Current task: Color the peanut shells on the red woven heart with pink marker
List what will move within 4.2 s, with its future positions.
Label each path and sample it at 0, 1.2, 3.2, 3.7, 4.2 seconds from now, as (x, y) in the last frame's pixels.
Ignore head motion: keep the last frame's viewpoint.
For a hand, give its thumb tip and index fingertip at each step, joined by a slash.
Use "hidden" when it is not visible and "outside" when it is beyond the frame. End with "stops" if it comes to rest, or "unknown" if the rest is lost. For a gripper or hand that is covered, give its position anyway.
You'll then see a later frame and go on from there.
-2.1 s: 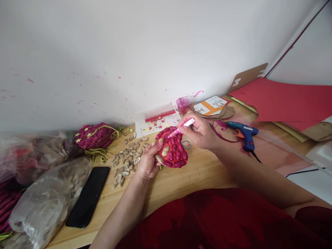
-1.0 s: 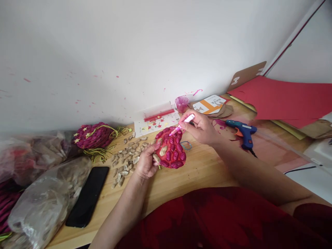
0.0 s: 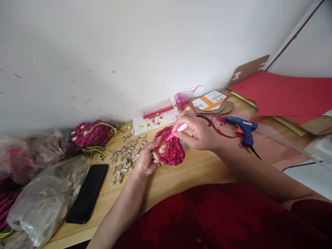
pink and white marker: (177, 131) (177, 132) (182, 125) (184, 120) (183, 121)
right hand: (173, 133)/(175, 133) (173, 134)/(175, 134) (179, 124)/(182, 124) (180, 120)/(184, 120) (180, 119)/(183, 120)

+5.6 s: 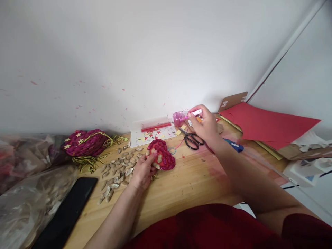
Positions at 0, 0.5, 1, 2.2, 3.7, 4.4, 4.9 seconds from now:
pink and white marker: (192, 115) (179, 111) (179, 112) (188, 107) (172, 150) (171, 154) (171, 154)
left hand: (160, 151)/(153, 159) (163, 153)/(161, 153) (163, 153)/(161, 149) (159, 150)/(156, 158) (159, 152)/(159, 154) (158, 153)/(160, 153) (158, 154)/(159, 157)
right hand: (188, 114)/(189, 114) (177, 115)/(179, 115) (177, 116)/(179, 115) (184, 106)/(185, 109) (170, 152)/(169, 153) (166, 156)/(166, 156) (169, 155)/(168, 157)

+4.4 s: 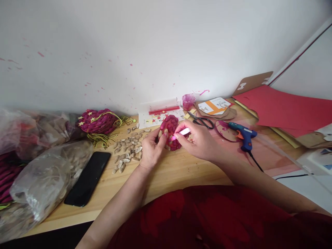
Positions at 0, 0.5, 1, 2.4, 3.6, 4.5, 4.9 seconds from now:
left hand: (167, 133)/(169, 134) (168, 133)/(169, 137) (168, 133)/(169, 135) (167, 132)/(166, 136) (169, 134)/(166, 141) stops
right hand: (176, 135)/(177, 136) (179, 135)/(179, 136) (179, 133)/(178, 133) (182, 129)/(185, 129) (183, 130)/(185, 130) stops

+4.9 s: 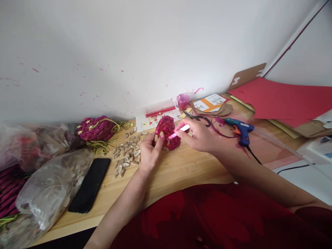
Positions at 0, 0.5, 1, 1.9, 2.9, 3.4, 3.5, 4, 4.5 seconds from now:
red woven heart with peanut shells: (168, 132) (166, 131) (165, 131) (164, 132) (163, 131) (162, 130) (161, 129) (160, 132) (161, 133)
pink and white marker: (179, 131) (175, 140) (174, 145) (180, 142) (183, 94) (186, 89) (192, 86) (173, 134) (172, 139)
left hand: (163, 135)/(162, 142) (163, 135)/(162, 141) (163, 135)/(163, 141) (161, 134)/(160, 140) (159, 132)/(159, 138) (157, 130)/(157, 136) (157, 129)/(156, 134) (160, 131)/(157, 128) (161, 133)/(160, 127)
right hand: (177, 131)/(179, 132) (172, 140)/(173, 143) (173, 144)/(173, 149) (179, 141)/(179, 145) (182, 99)/(184, 96) (183, 92)/(186, 91) (187, 85)/(189, 86) (172, 134)/(171, 135) (169, 140)/(169, 142)

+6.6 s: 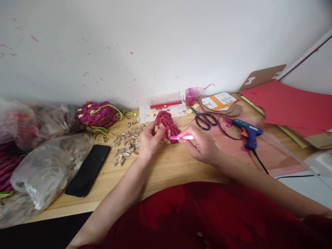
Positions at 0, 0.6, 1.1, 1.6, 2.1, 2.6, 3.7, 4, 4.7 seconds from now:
left hand: (167, 127)/(165, 126) (167, 128)/(165, 133) (170, 127)/(163, 136) (169, 127)/(163, 136) (169, 127)/(162, 136) (170, 127)/(165, 134) stops
right hand: (182, 138)/(180, 139) (184, 133)/(183, 134) (185, 134)/(184, 134) (184, 133)/(183, 133) (185, 134)/(183, 135) (184, 134)/(183, 134) (181, 141)/(178, 142) (180, 142)/(178, 144) (184, 137)/(183, 137)

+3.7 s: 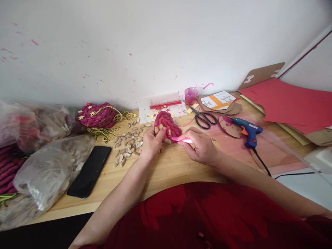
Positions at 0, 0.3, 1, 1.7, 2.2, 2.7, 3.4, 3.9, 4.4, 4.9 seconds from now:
pink and white marker: (182, 140) (180, 140) (184, 136) (187, 132) (186, 133) (183, 139) (183, 138) (186, 134) (185, 134) (185, 129)
right hand: (180, 141)/(178, 142) (180, 142)/(178, 143) (183, 136)/(183, 137) (186, 133)/(186, 133) (186, 134)/(185, 134) (183, 140)/(181, 141) (183, 139)/(181, 140) (185, 134)/(184, 135) (182, 134)/(182, 136) (184, 128)/(185, 130)

